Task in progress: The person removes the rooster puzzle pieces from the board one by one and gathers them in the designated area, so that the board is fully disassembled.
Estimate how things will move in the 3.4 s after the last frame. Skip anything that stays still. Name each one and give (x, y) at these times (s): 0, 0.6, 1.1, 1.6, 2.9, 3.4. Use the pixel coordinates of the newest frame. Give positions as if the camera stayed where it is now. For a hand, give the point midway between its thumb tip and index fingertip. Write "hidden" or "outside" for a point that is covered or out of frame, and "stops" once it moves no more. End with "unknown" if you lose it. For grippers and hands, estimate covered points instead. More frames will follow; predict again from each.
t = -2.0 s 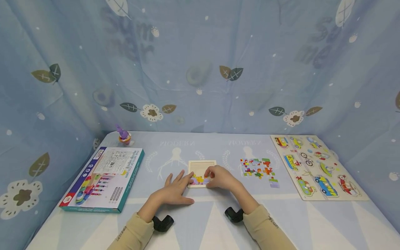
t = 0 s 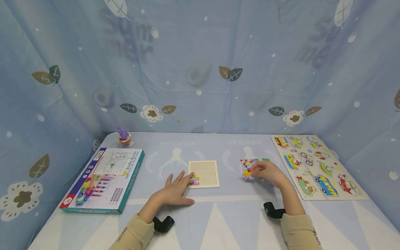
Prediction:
yellow and purple puzzle piece: (248, 174) (262, 181) stops
right hand: (250, 173) (263, 180) (262, 176) (251, 166) (201, 177) unknown

